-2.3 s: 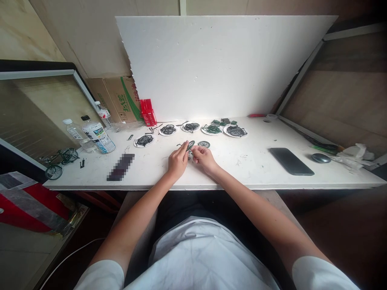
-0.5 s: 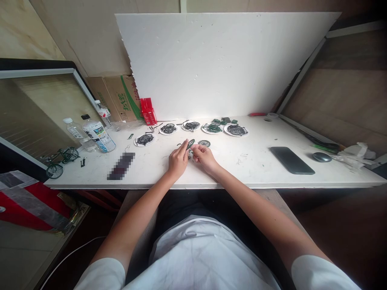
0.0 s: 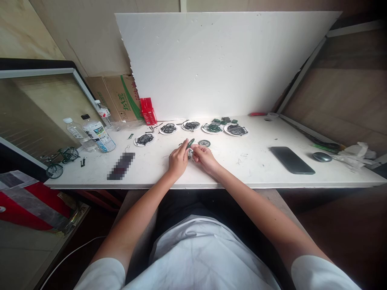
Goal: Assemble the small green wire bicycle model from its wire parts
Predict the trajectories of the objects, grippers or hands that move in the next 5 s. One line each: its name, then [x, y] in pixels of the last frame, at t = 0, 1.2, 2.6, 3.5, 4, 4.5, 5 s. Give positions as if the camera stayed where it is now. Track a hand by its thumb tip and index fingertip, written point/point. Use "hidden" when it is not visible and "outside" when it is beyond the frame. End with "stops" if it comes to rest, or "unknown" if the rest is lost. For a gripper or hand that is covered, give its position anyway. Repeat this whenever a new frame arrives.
partly assembled green wire bicycle: [189, 146] [189, 147] [189, 147] [183, 145] [178, 143] [181, 144] [177, 144]
left hand: [188, 150]/[189, 139] [187, 150]/[190, 141] [188, 150]/[190, 141] [181, 145]/[177, 140] [176, 139]/[174, 137] [181, 142]/[179, 141] [176, 142]/[175, 141]
right hand: [191, 145]/[192, 152] [191, 147]/[192, 150] [191, 146]/[191, 150] [194, 143]/[193, 148] [188, 152]/[191, 141] [191, 153]/[189, 143] [188, 160]/[182, 158]

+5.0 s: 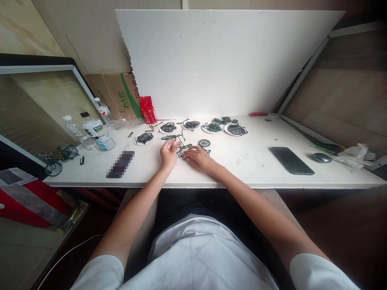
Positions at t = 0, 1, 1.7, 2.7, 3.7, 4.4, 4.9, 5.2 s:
left hand: [177, 141]/[175, 140] [186, 146]/[182, 139] [188, 147]/[188, 145] [188, 148]/[189, 147] [184, 148]/[186, 144] [191, 150]/[185, 145] [190, 150]/[183, 147] [190, 151]/[182, 148]
right hand: [188, 159]/[182, 157] [192, 149]/[193, 148] [195, 146]/[193, 145] [194, 150]/[191, 148] [192, 150]/[189, 147] [191, 152]/[186, 148] [191, 152]/[189, 144] [191, 153]/[189, 150]

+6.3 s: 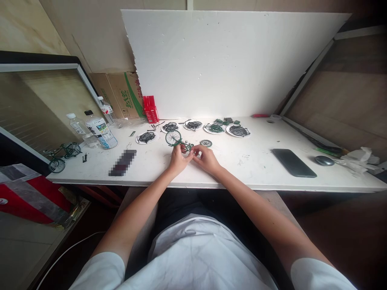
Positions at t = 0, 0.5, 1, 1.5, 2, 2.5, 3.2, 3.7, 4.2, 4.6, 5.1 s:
partly assembled green wire bicycle: [180, 143] [181, 144] [180, 143] [184, 141] [181, 138] [178, 138] [167, 135] [170, 141] [172, 145] stops
left hand: [192, 152]/[184, 149] [193, 152]/[185, 148] [192, 151]/[185, 144] [188, 147]/[187, 139] [179, 139]/[181, 137] [181, 143]/[180, 141] [172, 142]/[167, 140] [173, 142]/[169, 141] [175, 146]/[172, 143] [174, 146]/[170, 142] [171, 148]/[169, 144]
right hand: [193, 155]/[191, 152] [193, 154]/[191, 150] [192, 154]/[192, 145] [193, 152]/[188, 145] [196, 153]/[188, 149] [200, 152]/[189, 147] [217, 142]/[213, 139] [210, 145]/[208, 144] [206, 147]/[207, 148] [208, 145]/[209, 140] [208, 145]/[208, 147]

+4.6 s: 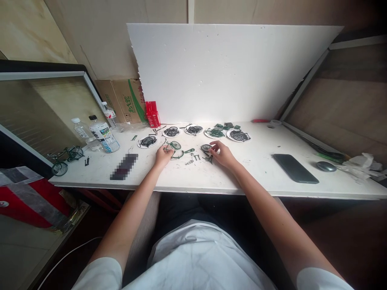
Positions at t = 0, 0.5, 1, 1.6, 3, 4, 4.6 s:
right hand: [209, 149]/[210, 145] [209, 149]/[209, 151] [210, 149]/[210, 151] [218, 157]/[211, 160] [205, 160]/[208, 160] [208, 149]/[210, 152] [214, 142]/[213, 144]

